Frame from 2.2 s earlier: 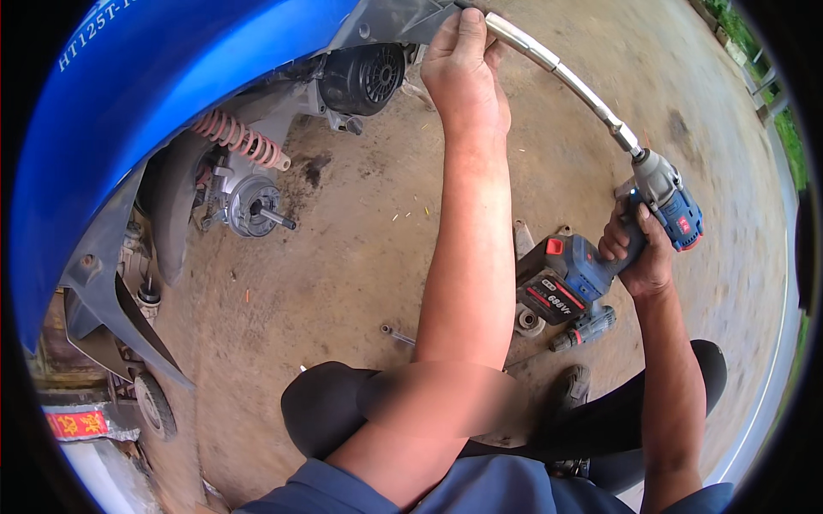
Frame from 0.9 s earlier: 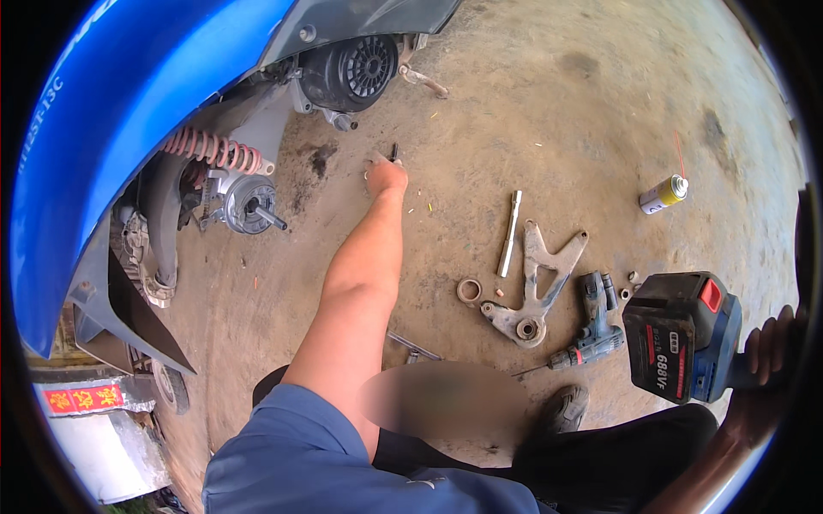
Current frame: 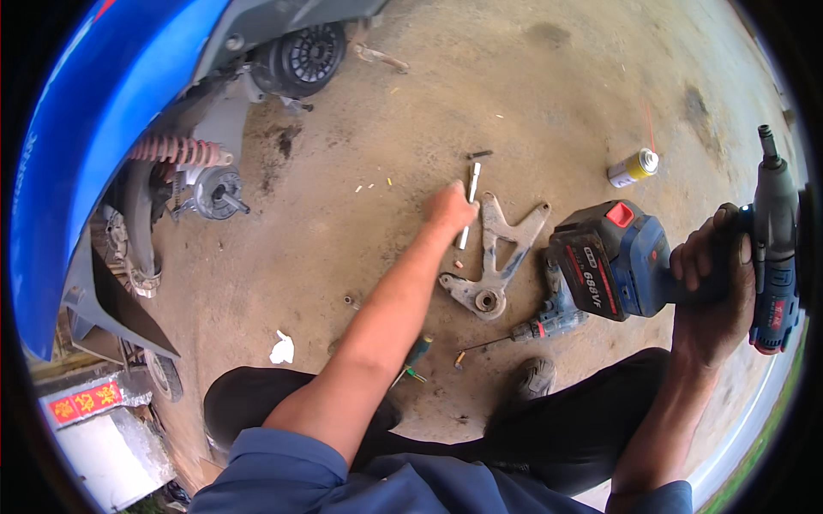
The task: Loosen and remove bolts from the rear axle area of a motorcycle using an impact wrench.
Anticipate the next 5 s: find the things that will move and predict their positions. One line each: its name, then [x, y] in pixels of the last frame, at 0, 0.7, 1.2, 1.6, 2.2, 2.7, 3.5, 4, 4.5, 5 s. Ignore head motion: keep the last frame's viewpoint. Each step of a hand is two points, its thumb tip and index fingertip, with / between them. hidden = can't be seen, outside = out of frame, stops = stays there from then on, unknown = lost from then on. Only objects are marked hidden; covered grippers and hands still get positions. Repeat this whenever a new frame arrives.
blue cordless impact wrench: [707, 263] [633, 403] [576, 381] [581, 350] [606, 332] [539, 255] [438, 180] [441, 171] [447, 166] [429, 162]
long chrome socket extension: [469, 206] [490, 155] [378, 187] [355, 174] [377, 200] [375, 141] [339, 123] stops
left hand: [476, 204]/[460, 199] [538, 115]/[474, 135] [474, 125]/[394, 151] [449, 119]/[375, 139] [461, 142]/[374, 149] [390, 113]/[340, 63] [346, 106]/[349, 99] [352, 102]/[343, 97] [355, 101]/[349, 97] [346, 98]/[348, 96]
right hand: [743, 241]/[712, 208] [593, 397]/[622, 359] [519, 376]/[546, 351] [526, 355]/[546, 325] [541, 343]/[566, 285] [515, 245]/[510, 227] [418, 177]/[419, 176] [425, 169]/[423, 171] [428, 164]/[426, 167] [411, 159]/[410, 167]

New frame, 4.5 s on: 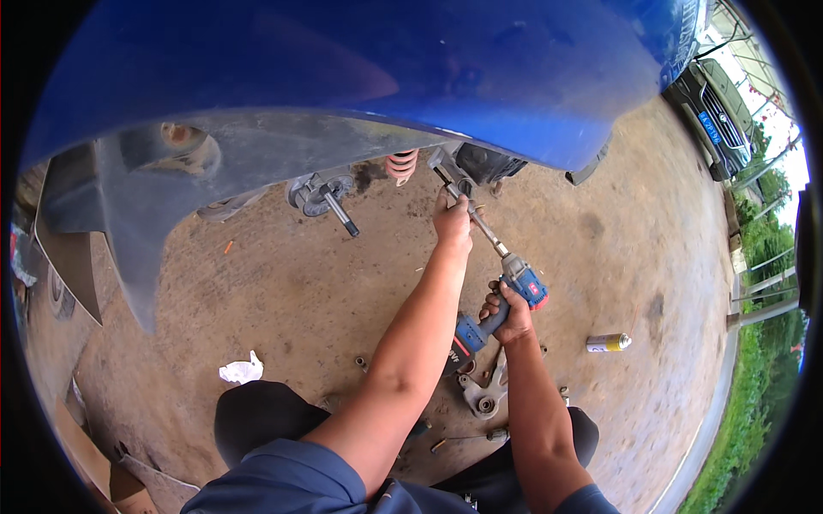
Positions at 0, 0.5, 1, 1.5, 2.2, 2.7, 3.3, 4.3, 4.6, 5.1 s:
blue cordless impact wrench: [513, 294] [504, 285] [501, 287] [498, 286] [504, 286] [503, 285] [512, 280] stops
left hand: [464, 195]/[458, 187] [457, 187]/[458, 186] [456, 185]/[460, 188] [455, 186]/[457, 186] [463, 190]/[464, 192] [463, 189]/[465, 195] [483, 216]/[488, 223] [484, 215]/[488, 227] [486, 215]/[489, 227] [492, 217]/[495, 229]
right hand: [502, 286]/[493, 285] [493, 275]/[483, 279] [492, 277]/[480, 264] [489, 276]/[477, 269] [492, 275]/[485, 280] [491, 275]/[485, 280] [488, 279]/[478, 270] stops

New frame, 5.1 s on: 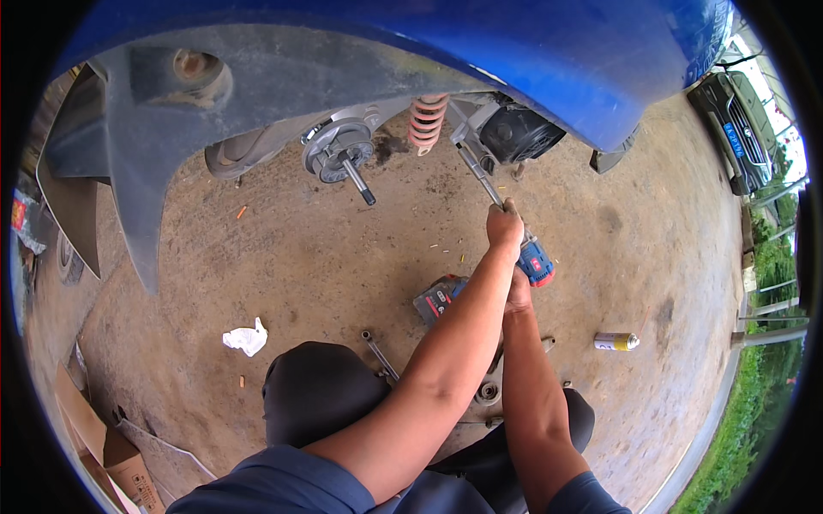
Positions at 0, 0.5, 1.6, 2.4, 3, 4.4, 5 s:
left hand: [509, 197]/[511, 209] [505, 194]/[508, 208] [501, 193]/[504, 205] [503, 191]/[507, 205] [495, 188]/[498, 200] [504, 191]/[507, 204] [505, 191]/[508, 204]

